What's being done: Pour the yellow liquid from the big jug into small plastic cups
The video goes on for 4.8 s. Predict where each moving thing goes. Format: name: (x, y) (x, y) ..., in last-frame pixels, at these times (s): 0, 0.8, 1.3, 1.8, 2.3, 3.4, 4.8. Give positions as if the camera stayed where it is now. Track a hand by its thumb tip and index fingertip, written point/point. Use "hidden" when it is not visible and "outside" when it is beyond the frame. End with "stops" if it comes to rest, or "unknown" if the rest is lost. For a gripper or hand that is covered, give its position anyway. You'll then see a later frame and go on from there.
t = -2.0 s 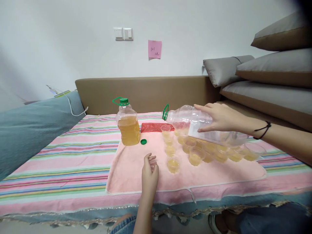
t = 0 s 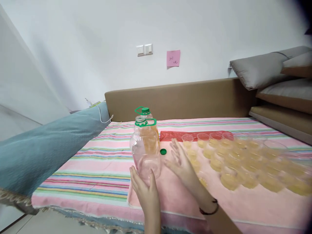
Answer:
empty clear plastic jug with green handle: (146, 150) (149, 143) stops
left hand: (149, 169)/(132, 165) (206, 190)/(188, 166) (207, 185)/(189, 163) (207, 183)/(190, 162) (206, 183)/(189, 163) (204, 182)/(187, 163) (189, 153)/(184, 149)
right hand: (165, 159)/(175, 137) (222, 198)/(215, 180) (221, 199)/(216, 179) (218, 198)/(215, 178) (217, 199)/(214, 179) stops

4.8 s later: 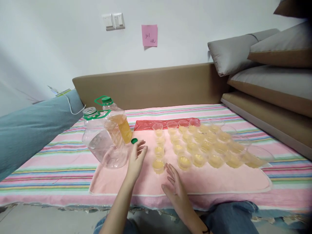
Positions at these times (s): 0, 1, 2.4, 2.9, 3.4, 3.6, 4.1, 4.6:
left hand: (146, 146)/(145, 142) (155, 133)/(153, 137) unknown
right hand: (165, 185)/(168, 166) (166, 189)/(170, 169) (165, 190)/(170, 170) (164, 189)/(170, 169) (164, 186)/(169, 168) (163, 185)/(168, 166) (178, 194)/(176, 186) (199, 163)/(207, 133)

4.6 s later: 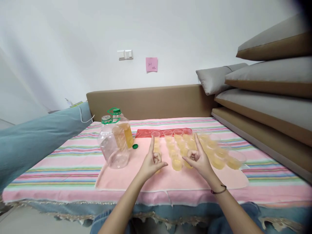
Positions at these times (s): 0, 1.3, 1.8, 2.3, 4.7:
left hand: (169, 163)/(152, 138) (173, 166)/(155, 144) (172, 172)/(156, 147) (145, 152)/(144, 160) (190, 193)/(186, 170)
right hand: (183, 155)/(191, 135) (175, 161)/(188, 143) (175, 164)/(185, 144) (189, 160)/(190, 168) (177, 165)/(160, 164)

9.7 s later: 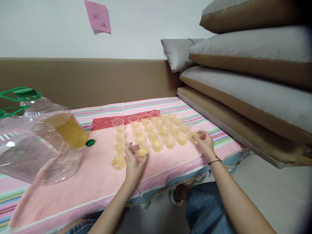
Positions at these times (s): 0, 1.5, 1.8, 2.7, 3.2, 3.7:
small clear plastic cup: (142, 153) (120, 170) (123, 168) (126, 171) (137, 177) (145, 178)
small clear plastic cup: (195, 136) (144, 159) (144, 159) (143, 161) (149, 184) (153, 180)
left hand: (147, 153)/(133, 143) (128, 173)/(105, 159) (130, 173)/(109, 158) (133, 174)/(111, 160) (145, 185)/(125, 162) (152, 189)/(139, 164)
right hand: (192, 136)/(198, 132) (141, 163)/(146, 152) (142, 165)/(146, 152) (142, 167)/(149, 158) (144, 195)/(146, 169) (147, 187)/(149, 167)

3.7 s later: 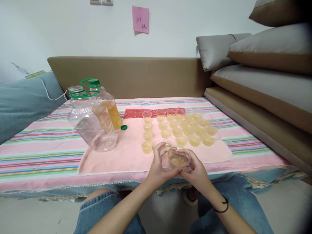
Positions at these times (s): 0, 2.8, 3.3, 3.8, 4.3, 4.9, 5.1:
small clear plastic cup: (175, 159) (169, 147) stops
small clear plastic cup: (184, 161) (191, 159) (191, 159) (190, 158) (191, 153) (186, 148) (186, 146)
right hand: (176, 168)/(178, 152) (187, 165)/(191, 149) (188, 165)/(191, 149) (186, 165)/(191, 149) (185, 156)/(189, 143) (181, 151)/(187, 140) (181, 150)/(186, 139)

